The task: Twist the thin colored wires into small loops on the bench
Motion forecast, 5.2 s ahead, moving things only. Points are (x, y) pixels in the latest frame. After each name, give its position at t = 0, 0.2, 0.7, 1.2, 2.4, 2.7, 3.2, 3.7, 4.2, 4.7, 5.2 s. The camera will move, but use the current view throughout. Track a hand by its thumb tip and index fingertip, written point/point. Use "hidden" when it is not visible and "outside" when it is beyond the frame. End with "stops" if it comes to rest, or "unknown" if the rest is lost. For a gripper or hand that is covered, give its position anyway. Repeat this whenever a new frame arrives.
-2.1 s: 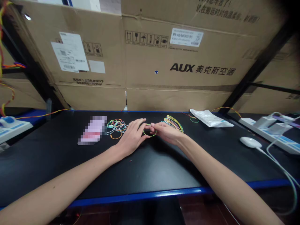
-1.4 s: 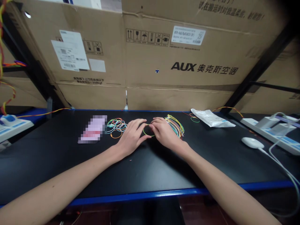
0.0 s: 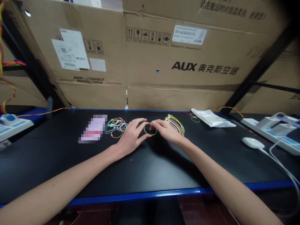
thin yellow wire: (150, 129) (151, 130) (151, 130) (150, 129) (149, 129) (150, 130) (151, 133) (149, 132) (151, 132) (149, 133) (159, 128)
left hand: (150, 135)/(150, 125) (150, 136)/(150, 124) (150, 136)/(151, 125) (150, 135)/(150, 124) (149, 135)/(150, 123) (150, 136)/(151, 124) (151, 139)/(152, 129) (149, 139)/(148, 130) (150, 138)/(150, 129) (151, 140)/(149, 132) (147, 132)/(145, 137)
right hand: (152, 123)/(151, 132) (153, 121)/(152, 132) (151, 124)/(153, 135) (153, 123)/(150, 126) (153, 124)/(151, 126) (153, 126)/(149, 128) (152, 129)/(152, 131) (151, 127)/(148, 130) (152, 128)/(151, 133) (151, 130)/(149, 133) (164, 110)/(161, 114)

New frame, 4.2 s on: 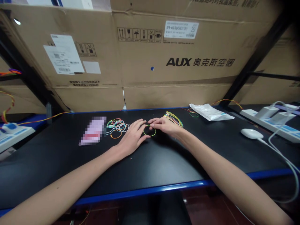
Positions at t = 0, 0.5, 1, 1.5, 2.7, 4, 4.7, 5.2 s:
thin yellow wire: (150, 131) (148, 132) (157, 126) (152, 126) (153, 137) (164, 125) (166, 129) hidden
left hand: (149, 137)/(149, 128) (150, 138)/(148, 131) (146, 131)/(144, 135) (148, 136)/(149, 138) (157, 139)/(160, 140) (142, 128)/(143, 128) stops
right hand: (150, 126)/(150, 131) (150, 129)/(148, 132) (161, 108)/(159, 112) (154, 114)/(151, 116) (149, 117)/(146, 118) (161, 129)/(163, 116) (166, 129)/(164, 128) (172, 124)/(172, 118)

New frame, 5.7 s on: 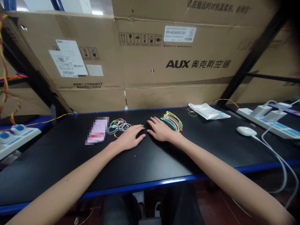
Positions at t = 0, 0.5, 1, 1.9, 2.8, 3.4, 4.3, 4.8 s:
thin black wire: hidden hidden hidden (139, 122) (145, 125) stops
left hand: (146, 136)/(146, 129) (138, 128)/(138, 121) (133, 130)/(135, 126) (136, 121)/(138, 123) (144, 128)/(146, 127) (144, 127)/(146, 128) (145, 130)/(144, 131) (145, 132)/(145, 120)
right hand: (149, 131)/(148, 122) (147, 132)/(147, 123) (147, 132)/(146, 124) (145, 128)/(142, 121) (147, 125)/(144, 125) (148, 121)/(148, 119) (144, 125)/(143, 125) (150, 123)/(148, 128)

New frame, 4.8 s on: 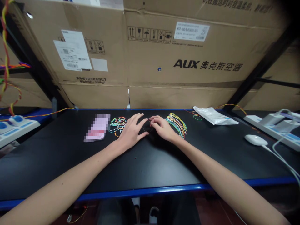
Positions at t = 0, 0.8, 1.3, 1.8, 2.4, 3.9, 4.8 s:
left hand: (147, 133)/(148, 120) (149, 134)/(149, 126) (147, 131)/(149, 121) (148, 132)/(149, 124) (148, 131)/(150, 122) (150, 132)/(148, 123) (153, 130)/(153, 132)

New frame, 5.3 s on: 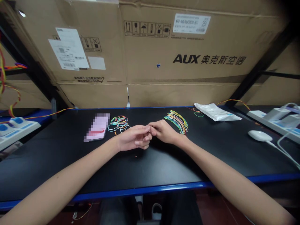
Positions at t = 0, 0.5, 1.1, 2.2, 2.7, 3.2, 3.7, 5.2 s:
thin black wire: (150, 128) (150, 123) stops
left hand: (153, 129)/(154, 136) (150, 123)/(150, 128) (149, 123)/(150, 127) (149, 122)/(151, 125) (147, 120)/(152, 124) (148, 120)/(149, 127) (147, 120)/(150, 124) (148, 123)/(150, 124)
right hand: (149, 128)/(149, 135) (152, 120)/(156, 130) (151, 119)/(153, 127) (155, 118)/(153, 119) (152, 119)/(149, 120) (153, 118)/(153, 120) (152, 117)/(150, 118) (151, 117)/(150, 120)

